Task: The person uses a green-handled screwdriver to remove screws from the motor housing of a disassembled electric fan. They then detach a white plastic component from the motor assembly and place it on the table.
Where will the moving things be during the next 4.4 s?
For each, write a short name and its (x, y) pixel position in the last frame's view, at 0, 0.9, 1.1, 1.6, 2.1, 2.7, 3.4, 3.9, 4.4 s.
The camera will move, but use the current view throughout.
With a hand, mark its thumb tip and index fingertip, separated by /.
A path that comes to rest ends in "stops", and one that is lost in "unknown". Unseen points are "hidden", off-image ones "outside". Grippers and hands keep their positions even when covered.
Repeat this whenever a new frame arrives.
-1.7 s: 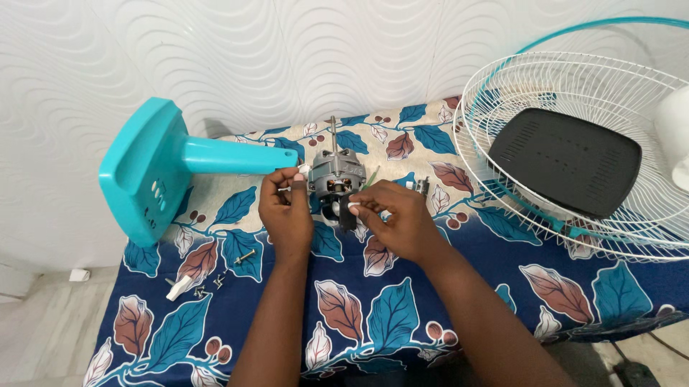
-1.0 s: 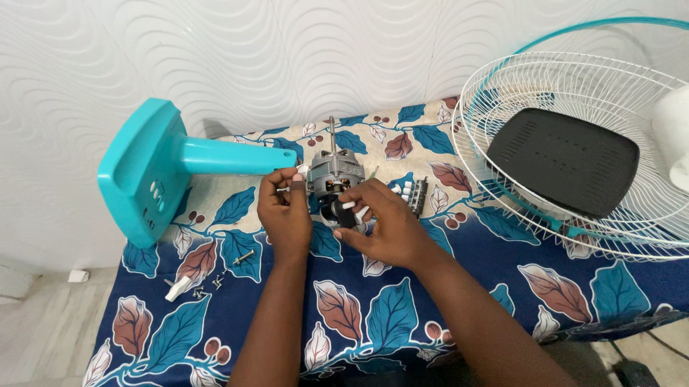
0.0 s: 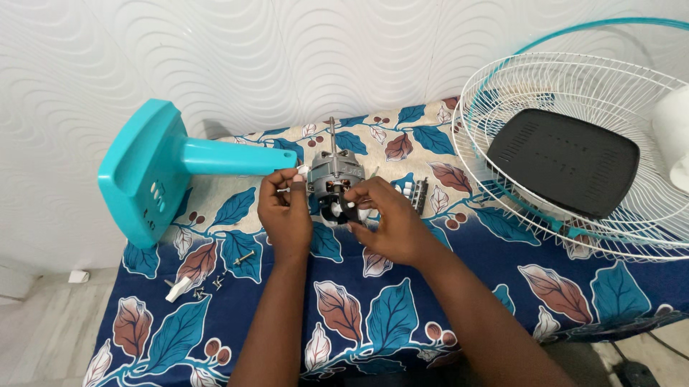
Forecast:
left hand: (301, 179)/(295, 173) (301, 179)/(297, 174) (301, 180)/(297, 175) (334, 197)/(323, 186) (345, 221)/(331, 193) (346, 221)/(331, 189) (345, 222)/(330, 193) (256, 252)/(242, 242) (219, 275)/(210, 274)
right hand: (350, 226)/(347, 194) (346, 215)/(346, 197) (345, 213)/(347, 196) (365, 205)/(362, 190) (362, 222)/(361, 205) (356, 226)/(354, 206) (352, 229)/(350, 203) stops

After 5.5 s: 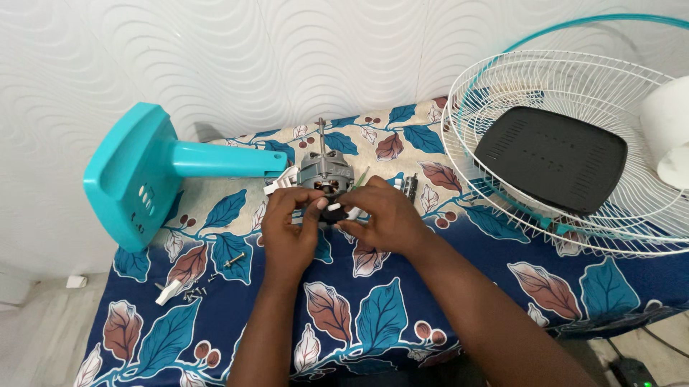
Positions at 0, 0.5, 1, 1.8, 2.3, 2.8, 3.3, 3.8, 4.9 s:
black gearbox cover with white pin: (333, 212) (333, 211) (329, 215) (328, 215) (326, 215) (325, 206) (327, 203) (325, 203) (319, 202)
right hand: (341, 229)/(340, 202) (335, 221)/(332, 198) (334, 212)/(329, 200) (329, 206)/(332, 198) (328, 203)/(330, 194) (334, 202)/(339, 193) (337, 200)/(339, 190) (334, 202)/(332, 192) (327, 205)/(323, 196)

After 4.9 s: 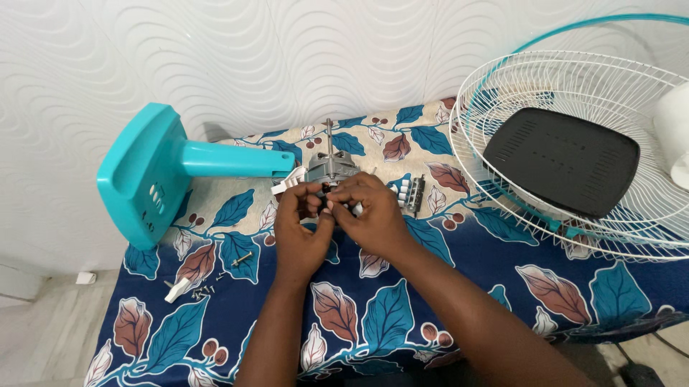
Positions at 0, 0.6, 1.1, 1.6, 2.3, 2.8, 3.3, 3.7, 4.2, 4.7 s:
black gearbox cover with white pin: (325, 202) (325, 202) (325, 201) (327, 202) (328, 204) (327, 207) (327, 209) (329, 210) (338, 208) (338, 208)
left hand: (329, 210)/(318, 188) (328, 211)/(317, 189) (328, 212)/(318, 189) (329, 210)/(318, 189) (329, 209)/(320, 192) (332, 216)/(323, 190) (349, 221)/(330, 189) (348, 219)/(327, 189) stops
right hand: (333, 205)/(329, 196) (334, 204)/(334, 196) (336, 204)/(335, 195) (335, 208)/(334, 199) (338, 201)/(338, 192) (336, 204)/(337, 194) (336, 204)/(339, 194) (342, 212)/(335, 200) (385, 174)/(381, 162) (366, 208)/(361, 187)

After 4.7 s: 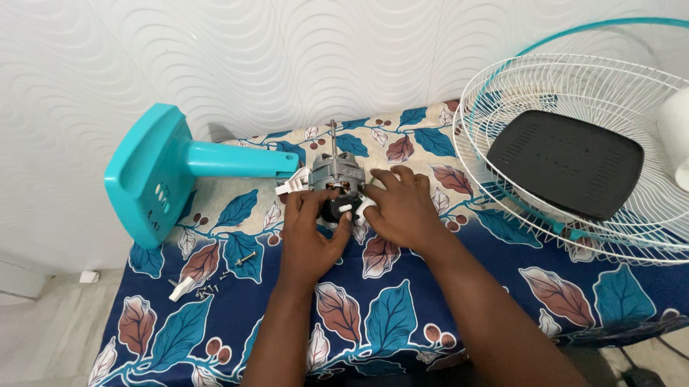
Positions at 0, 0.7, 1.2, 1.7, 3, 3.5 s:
green-handled screwdriver: (363, 195) (367, 208) (365, 213) (383, 175) stops
white cylindrical capacitor: (365, 207) (367, 225) (372, 228) stops
right hand: (368, 209)/(363, 188) (370, 215)/(374, 203) (370, 222)/(372, 212) (371, 181)/(367, 173) (366, 188)/(372, 176) (366, 188)/(372, 175)

